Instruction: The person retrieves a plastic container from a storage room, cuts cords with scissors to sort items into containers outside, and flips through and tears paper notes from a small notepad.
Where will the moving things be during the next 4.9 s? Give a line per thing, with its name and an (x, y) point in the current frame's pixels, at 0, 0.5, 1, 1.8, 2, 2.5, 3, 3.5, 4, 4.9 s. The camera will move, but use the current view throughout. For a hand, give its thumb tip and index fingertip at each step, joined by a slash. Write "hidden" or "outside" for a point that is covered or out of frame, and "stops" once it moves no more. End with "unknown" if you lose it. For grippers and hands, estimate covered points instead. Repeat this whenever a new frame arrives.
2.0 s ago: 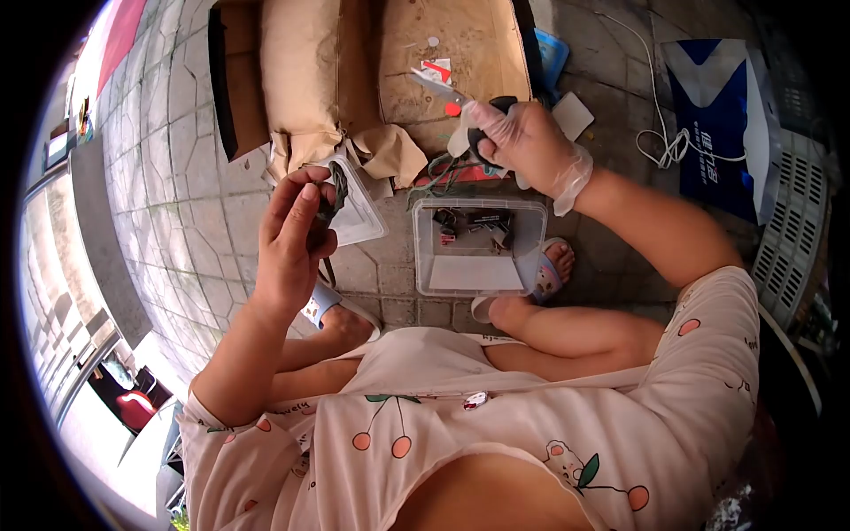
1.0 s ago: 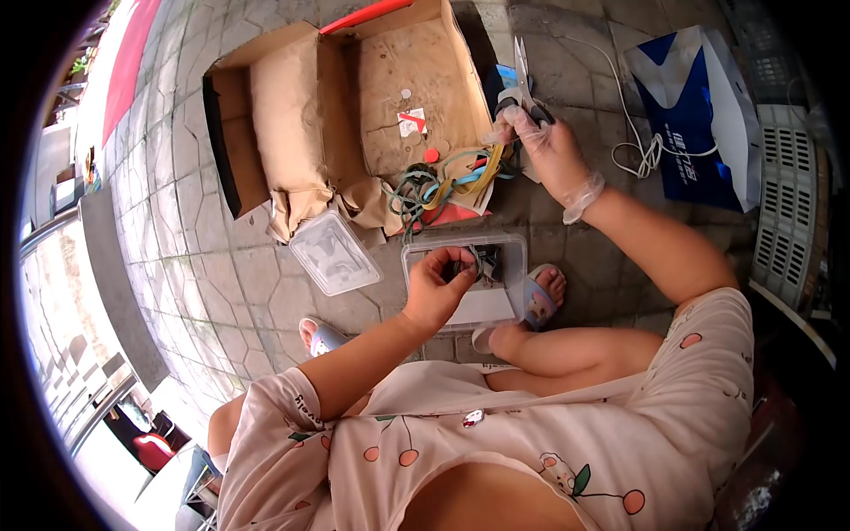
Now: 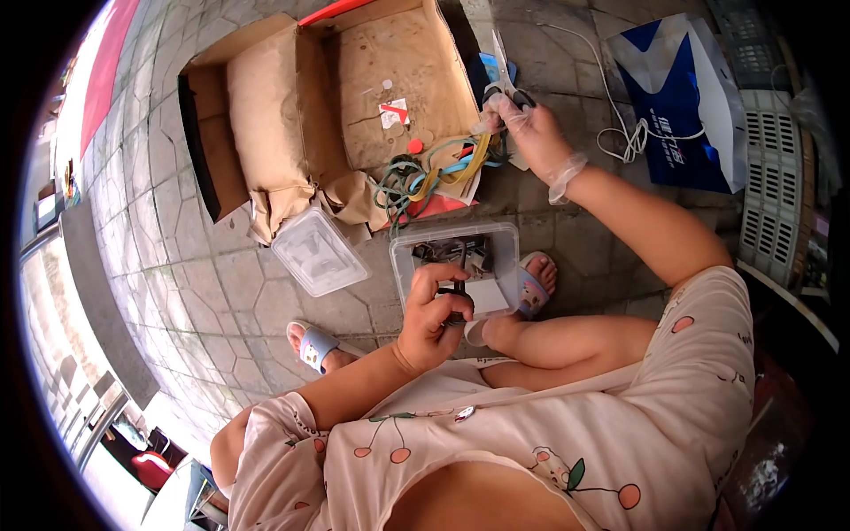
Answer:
black-handled scissors: (505, 82) (551, 72) (554, 114) hidden hidden hidden hidden hidden hidden (563, 132)
coiled dark cord: (452, 295) (409, 251) (371, 190) hidden hidden hidden hidden hidden hidden hidden
tangle of green, yellow and blue cords: (422, 178) (422, 178) (422, 178) (407, 146) (449, 140) (434, 143) (398, 147) (394, 143) (278, 156) (276, 195)
blue-rimmed plastic lid: (495, 69) (495, 69) (495, 69) (495, 69) (495, 69) (495, 69) (497, 104) (452, 39) (276, 95) (247, 135)
left hand: (455, 317)/(465, 311) (400, 248)/(397, 238) (372, 177)/(370, 170) (373, 151)/(373, 140) (438, 165)/(421, 123) (418, 147)/(415, 127) (390, 157)/(376, 131) (362, 132)/(368, 109) (241, 126)/(245, 109) (232, 168)/(250, 143)
right hand: (500, 99)/(487, 113) (542, 77)/(528, 98) (547, 124)/(558, 124) (543, 156)/(531, 114) (539, 133)/(539, 99) (536, 133)/(530, 105) (495, 103)/(505, 79) (463, 48)/(457, 30) (347, 86)/(329, 74) (274, 154)/(269, 146)

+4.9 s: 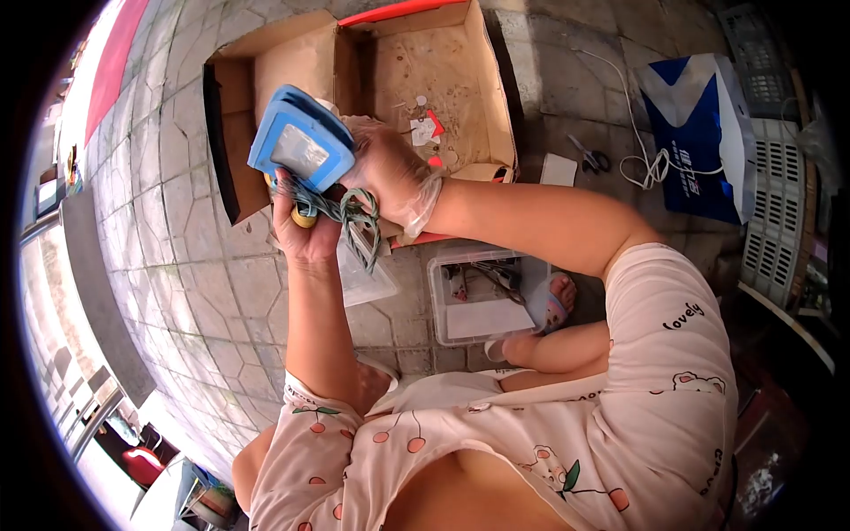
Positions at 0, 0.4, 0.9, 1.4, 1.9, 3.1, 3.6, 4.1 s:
tangle of green, yellow and blue cords: (325, 210) (290, 220) (212, 240) (213, 233) (270, 206) (197, 220) hidden hidden
blue-rimmed plastic lid: (300, 142) (265, 161) (171, 204) (175, 190) (226, 151) (221, 166) hidden hidden
clear plastic container lid: (367, 276) (367, 276) (336, 267) (382, 303) (479, 296) stops
small notepad with pink cover: (558, 171) (558, 171) (558, 171) (558, 171) (558, 171) (588, 214) (726, 501) outside
left hand: (274, 175)/(293, 149) (250, 191)/(266, 166) (180, 230)/(183, 213) (182, 219)/(189, 193) (222, 189)/(240, 159) (180, 184)/(209, 155) unknown
right hand: (326, 165)/(320, 156) (302, 205)/(273, 191) (368, 281)/(401, 256) (435, 315)/(438, 304) (577, 275)/(587, 275) (603, 210)/(611, 209) (735, 502)/(728, 492) outside

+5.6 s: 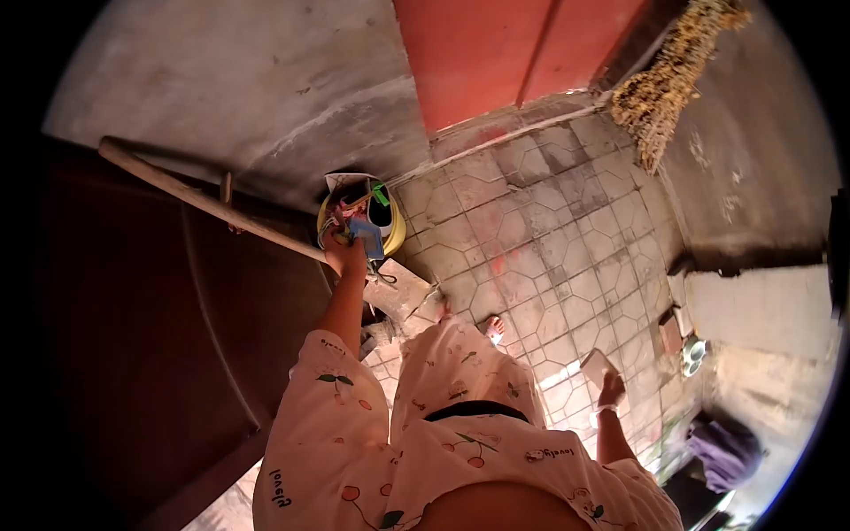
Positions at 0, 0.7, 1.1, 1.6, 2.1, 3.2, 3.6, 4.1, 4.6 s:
tangle of green, yellow and blue cords: (348, 242) (363, 181) (369, 199) stops
blue-rimmed plastic lid: (365, 238) (371, 180) hidden hidden hidden hidden hidden hidden hidden
small notepad with pink cover: (598, 368) (579, 277) (570, 268) (545, 242) (445, 215) (406, 237) (379, 296) (350, 439) (357, 494)
left hand: (357, 237)/(338, 228) (381, 189)/(375, 182) (381, 215)/(369, 213) (382, 210)/(367, 210) (457, 232)/(436, 213) (381, 255)/(361, 248) (386, 316)/(364, 296) (336, 456)/(306, 490) (355, 502)/(345, 505)
right hand: (607, 372)/(610, 374) (586, 273)/(591, 274) (579, 262)/(585, 264) (553, 233)/(558, 238) (450, 195)/(444, 211) (444, 196)/(437, 207) (404, 242)/(403, 261) (373, 392)/(366, 391) (367, 466)/(362, 459)

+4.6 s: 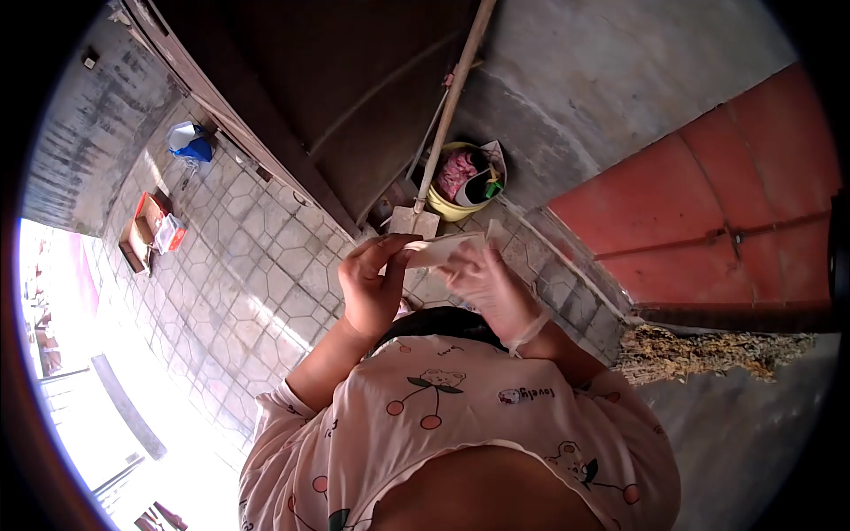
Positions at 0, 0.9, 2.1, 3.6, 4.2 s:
small notepad with pink cover: (436, 250) (463, 252) (454, 229) (465, 206) (453, 215)
left hand: (407, 254)/(413, 244) (463, 289)/(466, 269) (423, 209)/(425, 200) (456, 228)/(470, 206) (449, 246)/(461, 203)
right hand: (492, 242)/(452, 242) (509, 201)/(456, 193) (492, 180)/(443, 175) (495, 162)/(452, 160) (491, 163)/(444, 160)

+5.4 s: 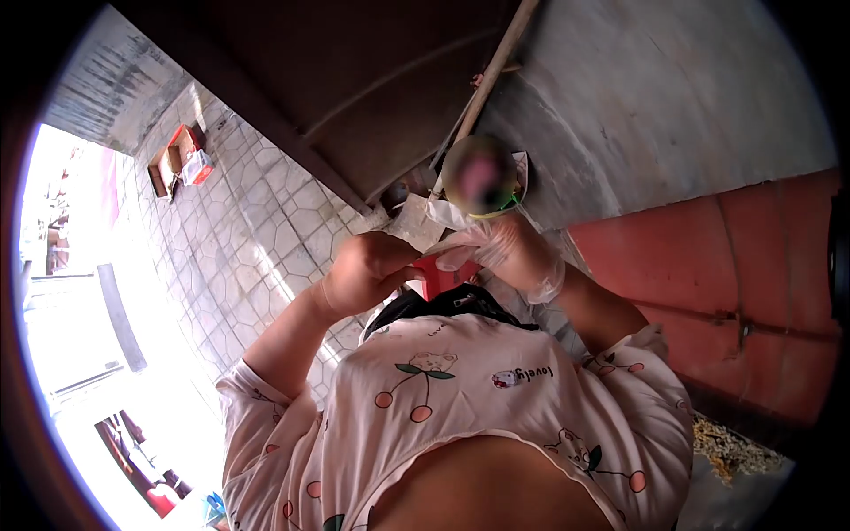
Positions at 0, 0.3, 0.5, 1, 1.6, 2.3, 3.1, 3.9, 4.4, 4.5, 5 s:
small notepad with pink cover: (438, 272) (432, 266) (423, 224) (423, 244) (429, 241) (421, 231) (414, 245) (434, 197) (444, 226) (447, 230) (446, 267)
left hand: (416, 276)/(421, 266) (406, 252)/(403, 220) (426, 286)/(432, 248) (413, 234)/(413, 223) (417, 250)/(407, 218) (407, 258)/(404, 253) (404, 198)/(411, 206) (425, 210)/(423, 196) (437, 214)/(434, 214) (440, 216)/(430, 222) (430, 202)/(446, 225)
right hand: (450, 260)/(441, 249) (451, 248)/(440, 242) (450, 214)/(438, 207) (437, 220)/(430, 200) (436, 200)/(421, 207) (438, 198)/(425, 188) (407, 217)/(405, 197) (446, 193)/(445, 181) (453, 198)/(454, 190) (456, 203)/(459, 198) (452, 226)/(456, 215)

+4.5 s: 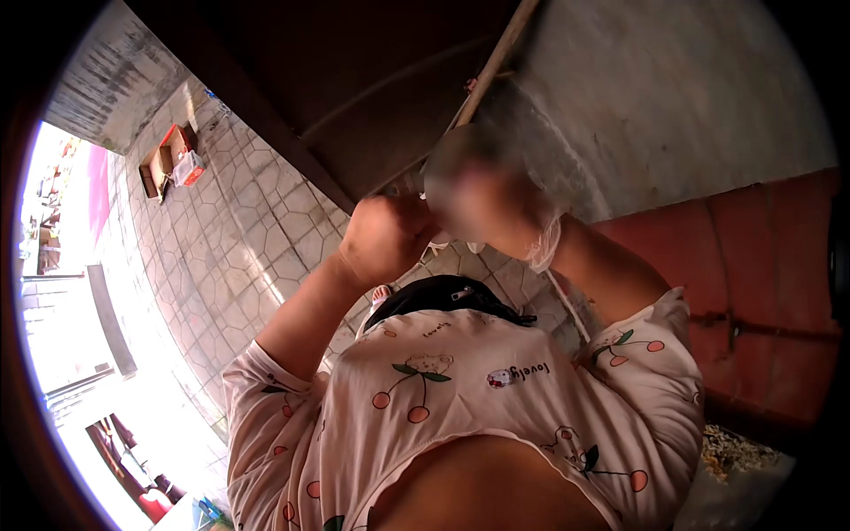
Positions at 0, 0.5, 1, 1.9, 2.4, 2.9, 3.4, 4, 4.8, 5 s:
small notepad with pink cover: (445, 231) (444, 268) (339, 202) (423, 204) (446, 226) (443, 244) (441, 221) (444, 217) (465, 231) (472, 232)
torn paper pages: hidden hidden (466, 299) (503, 206) (505, 248) (504, 271) (505, 265) (491, 272) (507, 293) (508, 292)
left hand: (439, 217)/(428, 223) (429, 204)/(445, 226) (320, 160)/(336, 160) (379, 187)/(389, 193) (409, 195)/(412, 208) (429, 203)/(406, 211) (383, 216)/(380, 202) (452, 279)/(442, 227) (467, 291)/(464, 244) (472, 292)/(465, 242)
right hand: (454, 205)/(456, 200) (450, 227)/(455, 216) (509, 267)/(519, 246) (522, 179)/(513, 173) (493, 214)/(478, 211) (497, 248)/(481, 253) (489, 233)/(487, 241) (474, 241)/(469, 241) (488, 268)/(484, 263) (494, 263)/(487, 258)

